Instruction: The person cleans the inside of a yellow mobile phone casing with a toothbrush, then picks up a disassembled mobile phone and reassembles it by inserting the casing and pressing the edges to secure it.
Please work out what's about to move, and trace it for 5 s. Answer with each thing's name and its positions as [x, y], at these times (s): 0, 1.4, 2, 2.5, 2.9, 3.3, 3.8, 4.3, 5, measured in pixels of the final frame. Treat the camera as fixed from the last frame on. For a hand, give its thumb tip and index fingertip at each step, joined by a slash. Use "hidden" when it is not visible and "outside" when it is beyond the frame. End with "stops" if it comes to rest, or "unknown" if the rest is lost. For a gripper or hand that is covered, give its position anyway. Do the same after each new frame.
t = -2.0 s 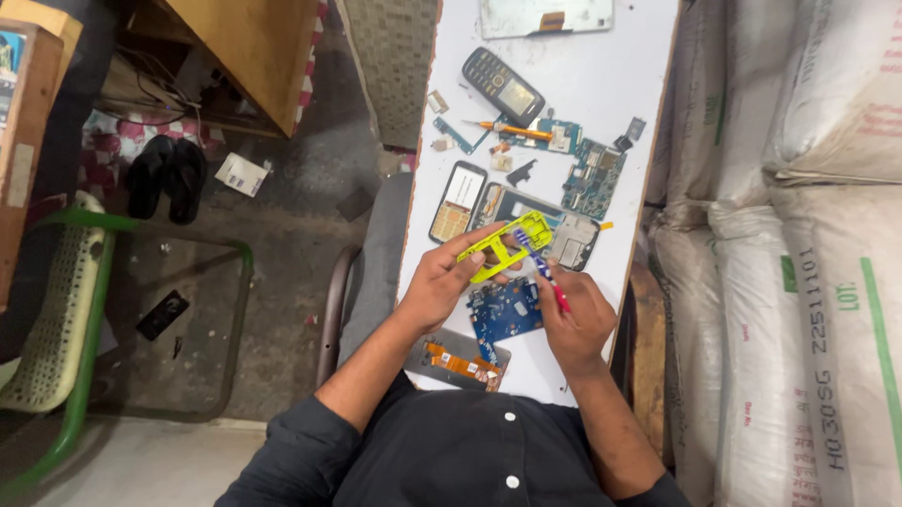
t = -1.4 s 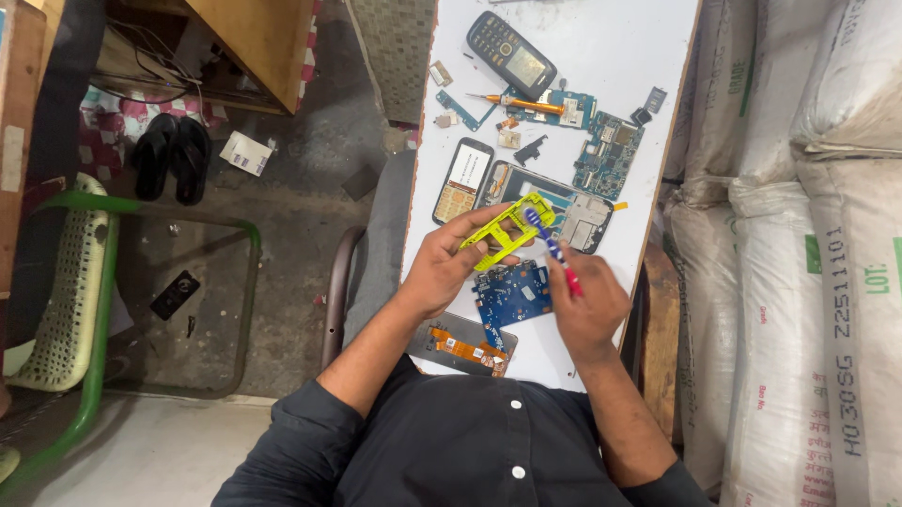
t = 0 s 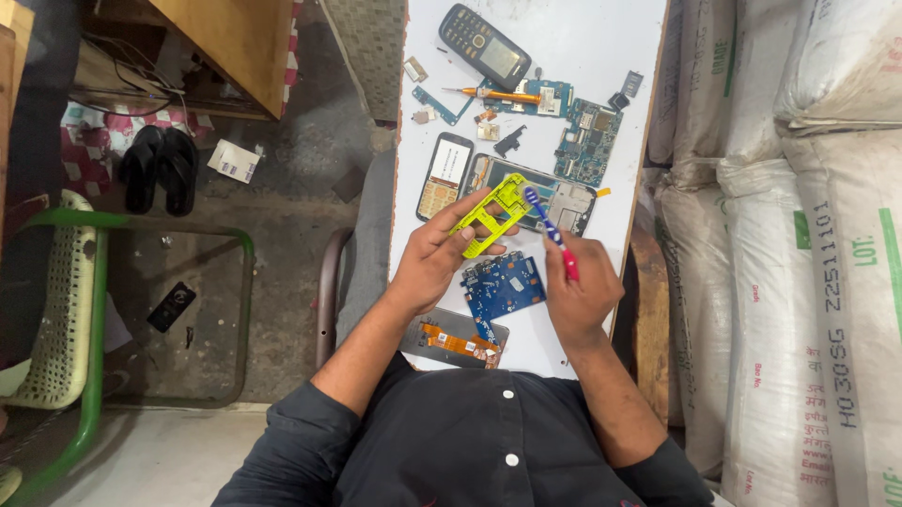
yellow phone casing: [492, 215] [494, 218] [496, 220] [498, 219] [496, 219] [492, 220] [440, 167] [447, 165] [444, 177]
pink and blue toothbrush: [554, 234] [505, 251] [525, 246] [525, 247] [538, 237] [529, 244] [544, 239] stops
left hand: [472, 230]/[488, 192] [472, 231]/[488, 194] [473, 231]/[491, 195] [473, 231]/[492, 196] [472, 231]/[489, 196] [473, 229]/[488, 194] [421, 212]/[442, 171] [451, 217]/[455, 176] [443, 220]/[420, 167]
right hand: [544, 245]/[555, 237] [524, 252]/[533, 246] [525, 251]/[536, 244] [527, 252]/[538, 243] [537, 244]/[547, 239] stops

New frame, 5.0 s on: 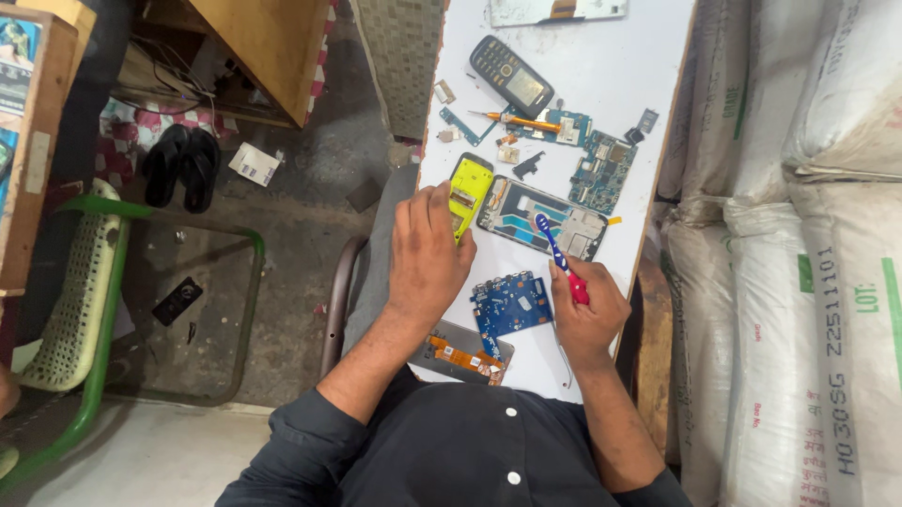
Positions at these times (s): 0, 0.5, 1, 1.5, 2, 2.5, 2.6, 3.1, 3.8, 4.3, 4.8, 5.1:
yellow phone casing: [465, 197] [482, 203] [472, 204] [470, 227] [447, 247] [490, 282] [497, 283] [522, 285] [525, 285] [530, 276] [528, 279] [523, 290]
pink and blue toothbrush: [561, 261] [577, 250] [551, 250] [547, 253] [528, 265] [517, 270] [520, 266] [536, 257] stops
black phone front housing with keypad: hidden hidden hidden [478, 224] [461, 236] [506, 277] [516, 280] [534, 285] [543, 282] [550, 277] stops
small phone LCD screen: hidden hidden hidden [476, 202] [457, 212] hidden hidden hidden [527, 313] [534, 371] stops
left hand: [462, 238]/[444, 186] [466, 234]/[449, 184] [462, 232]/[446, 178] [463, 254]/[465, 206] [467, 267]/[453, 184] [508, 317]/[514, 226] [509, 319]/[519, 235] [517, 325]/[533, 246] [517, 317]/[523, 232] [519, 312]/[522, 230] [511, 308]/[525, 240] [509, 311]/[519, 237]
right hand: [553, 269]/[565, 261] [557, 262]/[570, 246] [548, 261]/[560, 248] [542, 264]/[553, 248] [534, 276]/[541, 255] [526, 312]/[557, 264] [523, 316]/[552, 261] [518, 305]/[544, 268] [539, 297]/[565, 260] [539, 277]/[558, 250] [548, 269]/[563, 249] [555, 268]/[557, 259]

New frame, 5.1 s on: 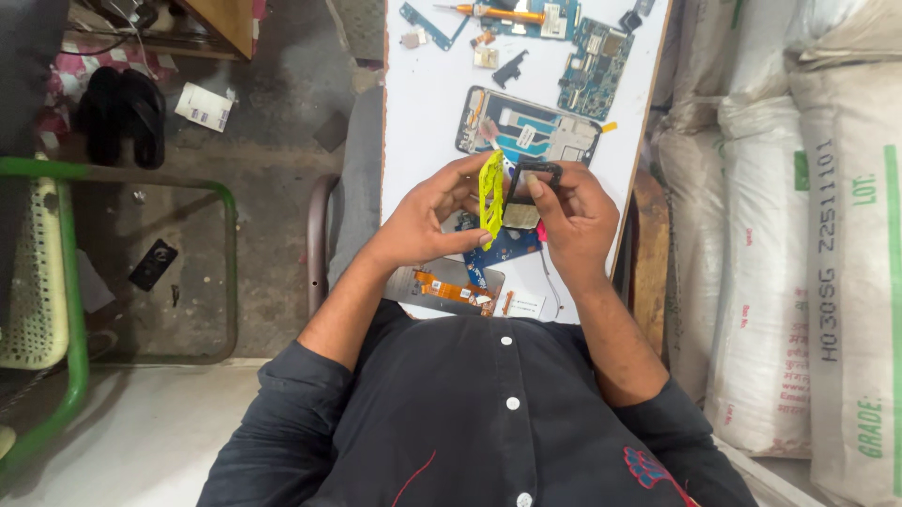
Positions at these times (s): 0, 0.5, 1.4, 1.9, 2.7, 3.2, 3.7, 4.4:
yellow phone casing: [492, 199] [468, 179] [446, 189] [440, 175] stops
black phone front housing with keypad: [528, 194] [529, 224] [541, 259] [507, 249] [448, 212] [472, 234] [498, 251] [496, 253]
small phone LCD screen: [523, 304] [523, 304] [523, 304] [523, 304] [503, 270] [529, 239] [501, 221] [506, 226]
left hand: [488, 239]/[493, 154] [468, 198]/[472, 149] [442, 200]/[426, 173] [499, 255]/[488, 233] [444, 206]/[442, 212] [469, 227]/[488, 214] [483, 234]/[500, 245] [490, 241]/[510, 241]
right hand: [535, 186]/[536, 176] [540, 203]/[538, 194] [546, 242]/[550, 226] [519, 242]/[524, 219] [516, 290]/[502, 287] [573, 255]/[569, 250] [508, 253]/[512, 248] [513, 239]/[524, 205]

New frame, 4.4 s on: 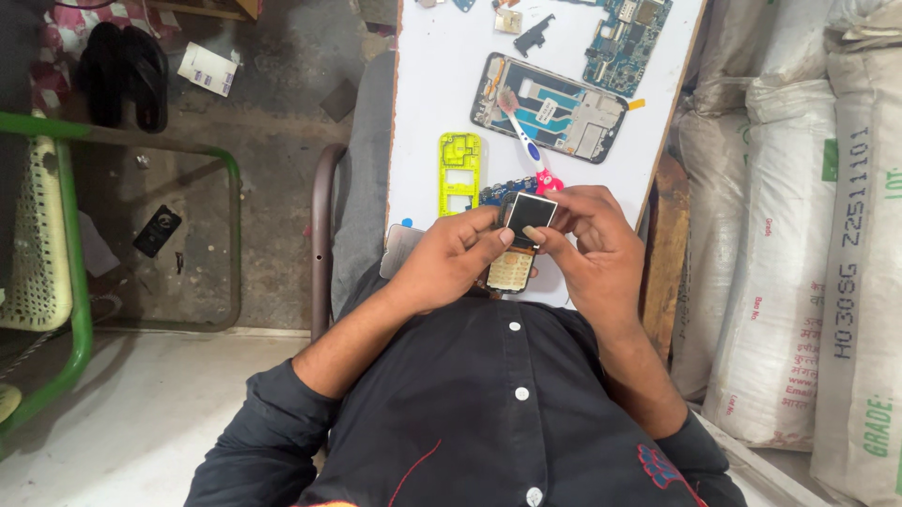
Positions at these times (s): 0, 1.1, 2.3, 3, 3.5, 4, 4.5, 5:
yellow phone casing: [459, 177] [459, 177] [459, 177] [459, 177] [459, 177] [459, 177] [430, 187] [478, 171]
black phone front housing with keypad: [516, 246] [521, 244] [519, 242] [511, 246] [504, 250] [378, 183] [424, 193] [465, 201]
small phone LCD screen: [530, 220] [531, 224] [523, 221] [517, 226] [513, 230] [368, 160] [413, 172] [462, 180]
left hand: [510, 233]/[531, 233] [501, 221]/[532, 231] [501, 221]/[530, 231] [508, 233]/[524, 231] [504, 235]/[518, 229] [374, 163]/[390, 145] [418, 178]/[434, 156] [462, 195]/[471, 172]
right hand: [535, 232]/[549, 196] [541, 229]/[555, 201] [528, 222]/[541, 190] [521, 224]/[528, 191] [519, 233]/[526, 200] [450, 220]/[489, 143] [481, 209]/[516, 137] [488, 212]/[504, 173]

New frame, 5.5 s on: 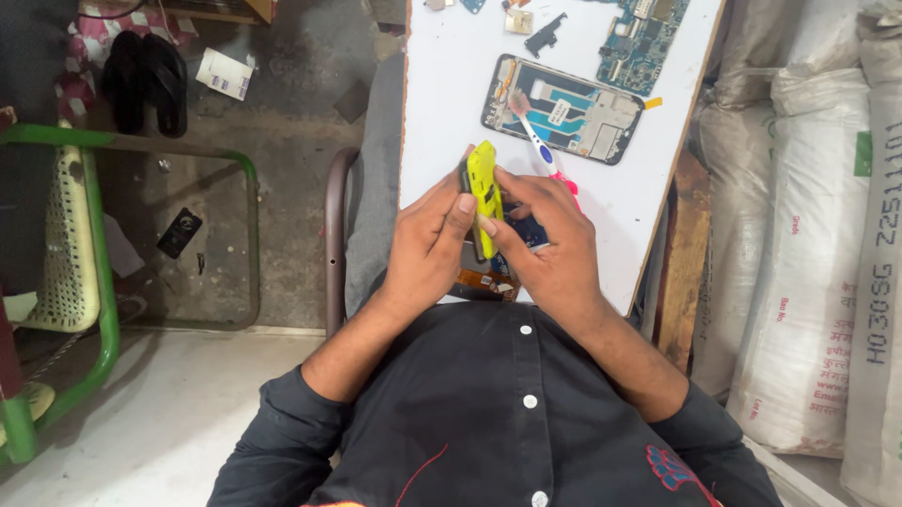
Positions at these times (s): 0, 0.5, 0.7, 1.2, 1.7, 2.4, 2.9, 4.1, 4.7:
yellow phone casing: [485, 199] [493, 201] [494, 198] [493, 198] [494, 201] [534, 245] [539, 280] [549, 305] [550, 292]
black phone front housing with keypad: [471, 204] [478, 197] [478, 202] hidden hidden [510, 249] [526, 285] [536, 310] [520, 236]
left hand: [471, 193]/[479, 155] [478, 208]/[483, 153] [476, 207]/[478, 150] [474, 208]/[474, 149] [477, 215]/[473, 152] [511, 286]/[505, 205] [521, 317]/[518, 236] [516, 312]/[544, 270] [522, 297]/[559, 248]
right hand: [484, 226]/[499, 171] [491, 232]/[505, 178] [494, 232]/[505, 177] [492, 233]/[506, 180] [498, 238]/[505, 190] [527, 283]/[543, 238] [528, 329]/[549, 269] [544, 299]/[554, 287] [542, 293]/[574, 265]

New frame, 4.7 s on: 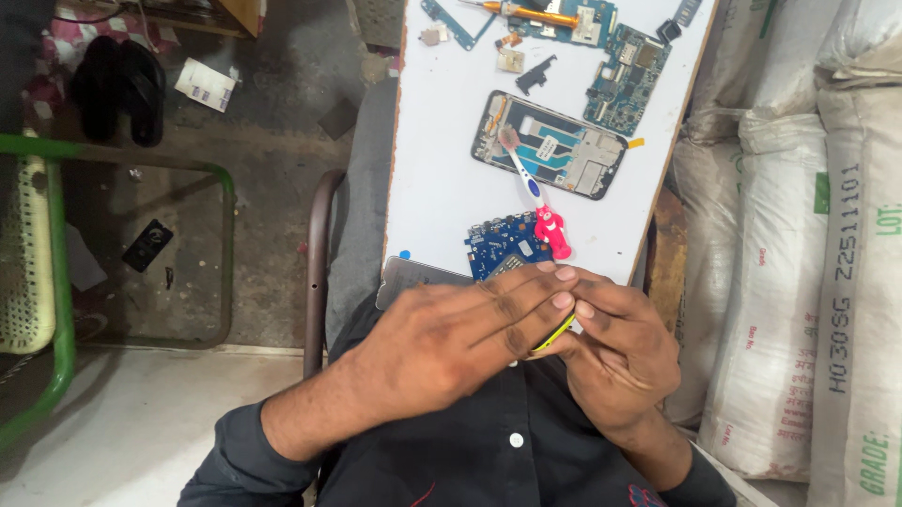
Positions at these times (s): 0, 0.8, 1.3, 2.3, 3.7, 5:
yellow phone casing: [555, 334] [561, 340] [562, 343] [537, 213] [524, 264] [527, 255]
black phone front housing with keypad: [524, 275] [542, 283] [550, 288] [530, 221] [508, 266] [503, 259]
left hand: [526, 339]/[567, 292] [546, 348]/[548, 318] [542, 349]/[548, 320] [509, 237]/[507, 215] [510, 286]/[503, 221] [509, 289]/[505, 211]
right hand: [544, 331]/[578, 305] [559, 357]/[575, 319] [563, 369]/[575, 317] [573, 222]/[569, 196] [574, 287]/[518, 224] [546, 271]/[517, 224]

